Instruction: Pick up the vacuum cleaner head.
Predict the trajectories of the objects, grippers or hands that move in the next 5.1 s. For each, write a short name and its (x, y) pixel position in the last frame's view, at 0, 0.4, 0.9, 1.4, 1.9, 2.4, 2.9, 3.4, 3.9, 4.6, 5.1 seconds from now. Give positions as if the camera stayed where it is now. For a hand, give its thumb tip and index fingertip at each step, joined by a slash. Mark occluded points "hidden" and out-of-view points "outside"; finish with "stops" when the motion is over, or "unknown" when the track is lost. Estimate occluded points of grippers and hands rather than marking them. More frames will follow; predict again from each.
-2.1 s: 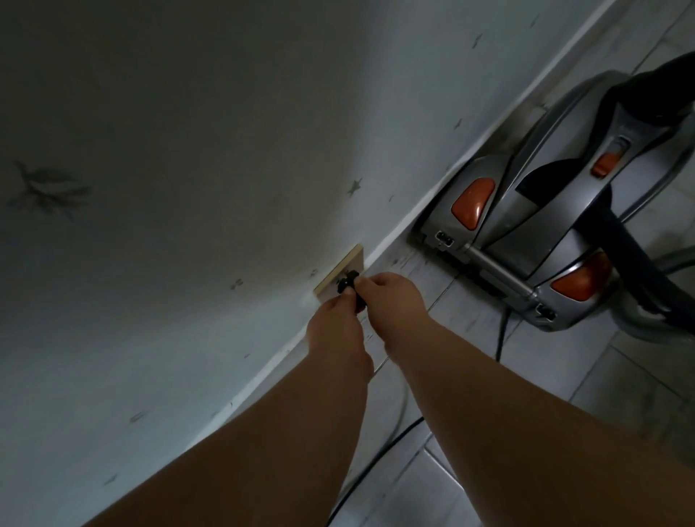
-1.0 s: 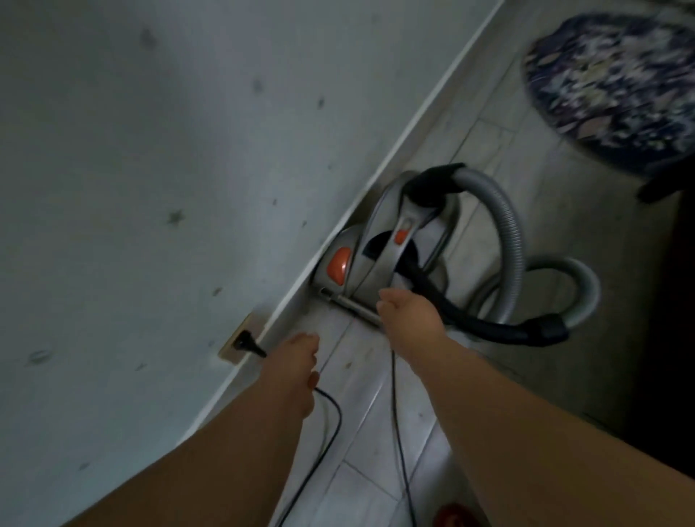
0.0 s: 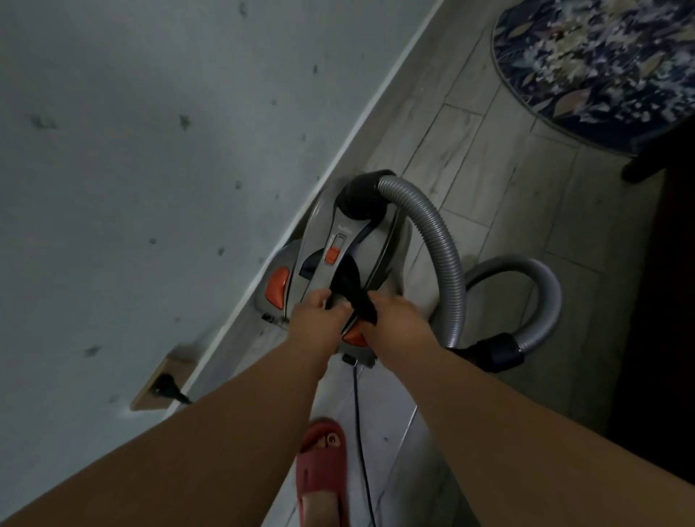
gray and orange canister vacuum cleaner: (331, 266) (334, 267) (336, 267) (334, 271) (335, 268) (338, 270) (344, 269) (383, 233) (450, 134) (475, 77) (468, 78)
black vacuum nozzle with hose: (407, 342) (403, 347) (431, 327) (429, 278) (401, 224) (398, 235) (413, 239) (465, 189) (556, 73) (557, 27) (541, 28)
left hand: (347, 299)/(330, 286) (346, 271)/(334, 255) (329, 262)/(331, 249) (336, 280)/(326, 251) (339, 263)/(327, 244) (343, 260)/(328, 236) (349, 250)/(334, 225) (397, 209)/(379, 177) (478, 87)/(463, 57) (497, 36)/(494, 19) (487, 43)/(486, 27)
right hand: (365, 321)/(368, 294) (381, 339)/(378, 288) (394, 309)/(400, 283) (396, 278)/(404, 250) (364, 224)/(362, 207) (360, 221)/(357, 198) (372, 215)/(360, 174) (446, 153)/(433, 108) (554, 9)/outside outside outside

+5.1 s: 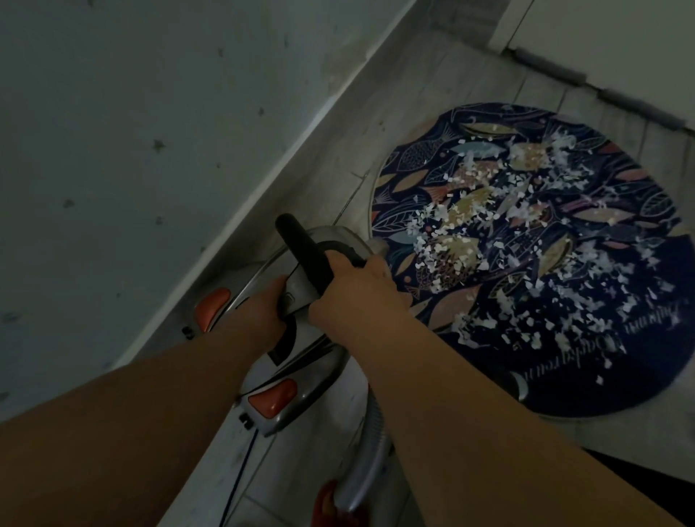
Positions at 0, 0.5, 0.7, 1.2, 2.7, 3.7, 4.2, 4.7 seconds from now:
gray and orange canister vacuum cleaner: (285, 321) (286, 314) (287, 314) (320, 294) stops
black vacuum nozzle with hose: (358, 315) (354, 303) (363, 294) (370, 249) (290, 231) (362, 116) hidden hidden
left hand: (283, 316)/(292, 279) (286, 315)/(286, 262) (292, 321)/(288, 264) (300, 305)/(280, 246) (267, 287)/(229, 284) (273, 173)/(251, 161) unknown
right hand: (313, 304)/(329, 253) (311, 293)/(327, 243) (330, 290)/(334, 237) (344, 247)/(334, 198) (253, 228)/(235, 193) (316, 114)/(304, 29) unknown

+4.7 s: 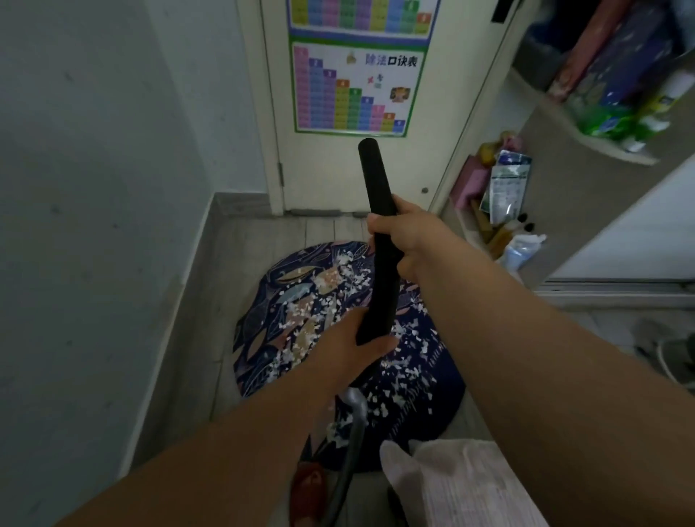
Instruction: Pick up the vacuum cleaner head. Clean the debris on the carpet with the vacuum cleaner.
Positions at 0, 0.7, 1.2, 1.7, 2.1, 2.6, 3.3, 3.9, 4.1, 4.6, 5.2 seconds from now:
black vacuum nozzle with hose: (387, 239) (414, 150) (443, 120) (477, 125) (514, 129) (545, 170) (555, 271) (530, 307) (521, 307) (519, 329) (507, 335)
left hand: (398, 335)/(384, 319) (411, 192)/(404, 190) (456, 143)/(441, 160) (506, 166)/(479, 161) (542, 170)/(517, 163) (593, 201)/(567, 204) (590, 286)/(585, 290) (555, 317)/(558, 320) (545, 317)/(542, 323) (538, 338)/(535, 346) (528, 344)/(523, 353)
right hand: (364, 222)/(366, 206) (402, 132)/(414, 124) (433, 110)/(436, 103) (467, 110)/(459, 107) (502, 113)/(489, 109) (536, 174)/(513, 157) (547, 276)/(527, 256) (521, 312)/(506, 298) (513, 311)/(501, 299) (512, 332)/(501, 325) (498, 339)/(490, 336)

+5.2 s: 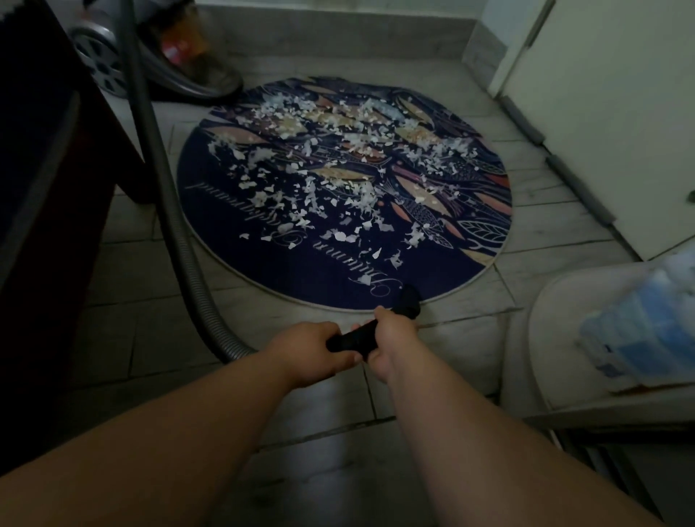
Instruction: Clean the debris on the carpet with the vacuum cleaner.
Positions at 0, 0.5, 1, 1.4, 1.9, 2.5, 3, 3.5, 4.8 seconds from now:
black vacuum nozzle with hose: (382, 324) (351, 319) (360, 321) (404, 327) (384, 337) (359, 336) (347, 339) (382, 316) (335, 273)
left hand: (360, 353)/(340, 350) (332, 344)/(310, 342) (344, 343)/(321, 345) (384, 373)/(367, 345) (367, 375)/(349, 354) (345, 381)/(325, 358) (328, 382)/(311, 359) (370, 351)/(355, 327) (307, 305)/(299, 287)
right hand: (370, 311)/(381, 314) (338, 297)/(347, 305) (355, 303)/(370, 307) (397, 309)/(408, 312) (374, 315)/(382, 316) (348, 313)/(354, 313) (339, 312)/(349, 314) (370, 292)/(409, 293) (337, 257)/(364, 257)

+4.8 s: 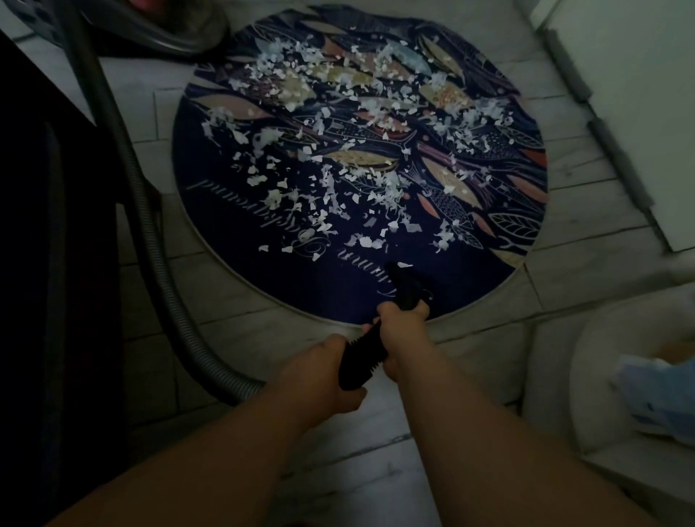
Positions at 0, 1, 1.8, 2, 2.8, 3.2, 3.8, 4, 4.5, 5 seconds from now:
black vacuum nozzle with hose: (382, 331) (372, 326) (381, 317) (384, 317) (370, 340) (331, 344) (349, 320) (371, 302) stops
left hand: (364, 385)/(350, 356) (351, 375)/(337, 344) (362, 370)/(346, 337) (368, 371)/(352, 338) (365, 399)/(344, 379) (325, 403)/(304, 382) (349, 375)/(330, 360) (372, 352)/(350, 338) (372, 353)/(351, 337) (376, 346)/(353, 329)
right hand: (382, 309)/(406, 297) (374, 304)/(399, 295) (381, 296)/(401, 290) (383, 296)/(402, 288) (368, 317)/(388, 301) (328, 317)/(348, 298) (348, 295)/(357, 277) (366, 275)/(384, 262) (368, 277)/(386, 261) (368, 275)/(388, 257)

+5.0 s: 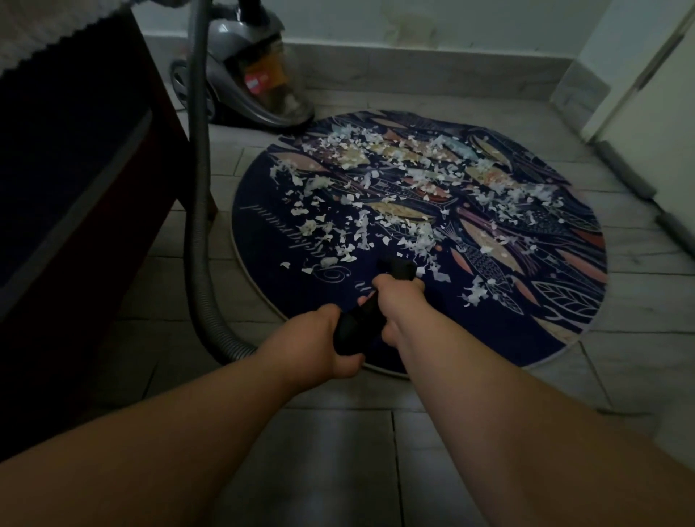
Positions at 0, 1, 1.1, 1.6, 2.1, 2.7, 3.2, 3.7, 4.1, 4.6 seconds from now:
black vacuum nozzle with hose: (376, 308) (438, 339) (442, 350) (436, 374) (392, 357) (407, 338) (369, 321) (315, 310) (296, 301) (371, 303)
left hand: (364, 353)/(343, 328) (385, 410)/(383, 348) (393, 420)/(386, 359) (396, 446)/(380, 385) (356, 427)/(339, 373) (378, 400)/(357, 355) (346, 380)/(321, 341) (297, 370)/(275, 334) (282, 357)/(259, 325) (355, 360)/(328, 326)
right hand: (374, 284)/(402, 278) (438, 319)/(465, 328) (443, 325)/(471, 334) (432, 349)/(481, 349) (389, 326)/(434, 321) (410, 315)/(447, 313) (368, 294)/(401, 289) (311, 284)/(346, 274) (288, 278)/(324, 269) (373, 283)/(401, 276)

